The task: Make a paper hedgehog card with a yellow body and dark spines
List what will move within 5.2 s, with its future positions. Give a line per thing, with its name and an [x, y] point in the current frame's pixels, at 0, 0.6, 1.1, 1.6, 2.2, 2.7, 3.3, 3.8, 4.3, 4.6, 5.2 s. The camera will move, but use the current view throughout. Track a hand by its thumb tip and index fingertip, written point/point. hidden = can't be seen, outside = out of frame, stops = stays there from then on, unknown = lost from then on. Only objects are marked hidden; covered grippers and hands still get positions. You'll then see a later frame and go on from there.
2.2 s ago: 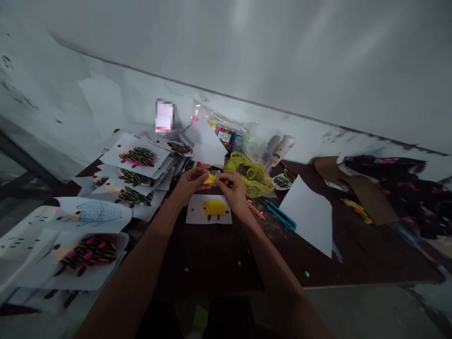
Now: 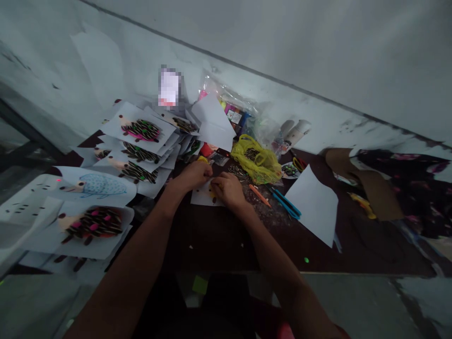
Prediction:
right hand: [213, 184]/[210, 186] [219, 188]/[210, 183] [217, 188]/[208, 185] [220, 188]/[212, 186] [218, 189]/[210, 185] [244, 174]/[239, 177] [236, 173]/[232, 172] [238, 165]/[232, 164] [218, 182]/[214, 183] [214, 181]/[211, 183] [213, 182]/[209, 184]

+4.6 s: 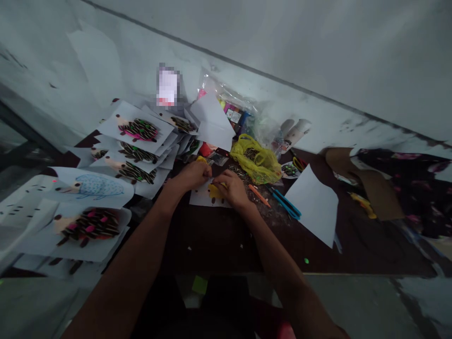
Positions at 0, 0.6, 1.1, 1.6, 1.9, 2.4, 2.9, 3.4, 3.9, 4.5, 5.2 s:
right hand: [213, 181]/[211, 183] [212, 182]/[209, 184] [212, 182]/[209, 187] [235, 173]/[231, 175] [232, 172]/[228, 173] [230, 174]/[224, 173] [216, 185]/[211, 186] [214, 184]/[210, 186] [214, 185]/[211, 187] [216, 186]/[213, 184] [209, 184]/[207, 185]

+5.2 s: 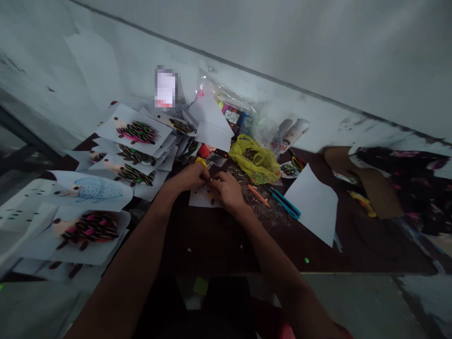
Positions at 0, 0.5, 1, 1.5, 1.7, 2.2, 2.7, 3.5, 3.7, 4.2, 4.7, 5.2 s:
right hand: [208, 185]/[206, 186] [216, 179]/[212, 179] [234, 171]/[231, 172] [229, 178]/[222, 178] [221, 187]/[214, 188] [217, 188]/[213, 191] [217, 189]/[213, 191] [232, 175]/[228, 175] [229, 169]/[227, 170] [233, 168]/[228, 167] [221, 190]/[215, 193] [217, 191]/[215, 194]

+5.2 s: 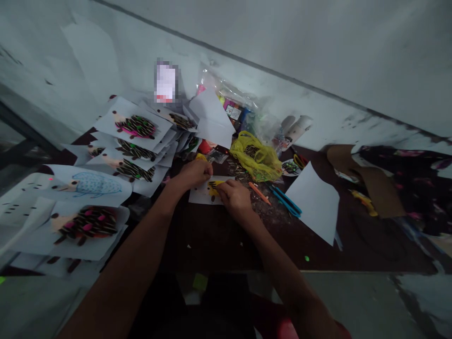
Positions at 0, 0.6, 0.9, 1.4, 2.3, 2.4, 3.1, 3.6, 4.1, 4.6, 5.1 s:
right hand: [218, 188]/[215, 191] [217, 191]/[215, 192] [223, 184]/[221, 185] [231, 172]/[228, 173] [220, 189]/[213, 189] [220, 189]/[213, 189] [238, 175]/[233, 175] [237, 166]/[235, 166] [241, 165]/[237, 164] [234, 179]/[228, 178] [226, 188]/[220, 188]

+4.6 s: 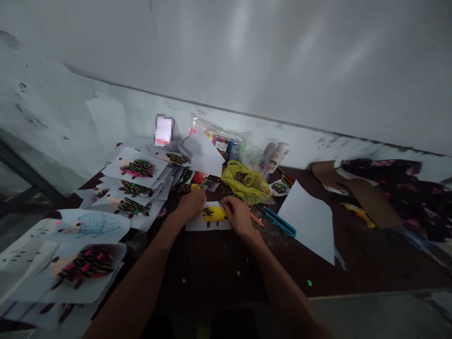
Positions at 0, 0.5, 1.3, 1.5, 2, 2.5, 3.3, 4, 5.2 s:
right hand: [225, 204]/[219, 204] [218, 213]/[212, 214] [212, 215]/[209, 217] [211, 214]/[208, 218] [212, 216]/[208, 218] [217, 209]/[214, 211] [228, 191]/[224, 192] [226, 202]/[221, 200] [214, 214]/[209, 215]

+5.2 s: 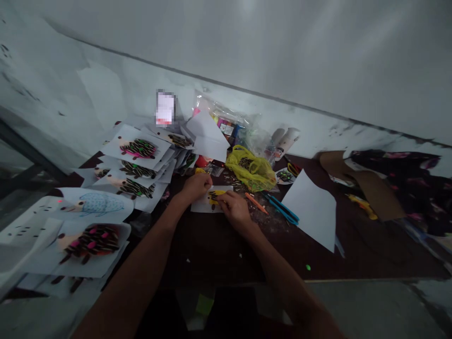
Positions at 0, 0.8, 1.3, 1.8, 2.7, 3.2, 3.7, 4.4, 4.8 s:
right hand: [218, 199]/[213, 200] [217, 200]/[213, 203] [217, 200]/[214, 202] [231, 193]/[227, 195] [234, 176]/[229, 175] [237, 184]/[232, 185] [217, 201]/[213, 203] [215, 201]/[212, 206] [215, 202]/[213, 207]

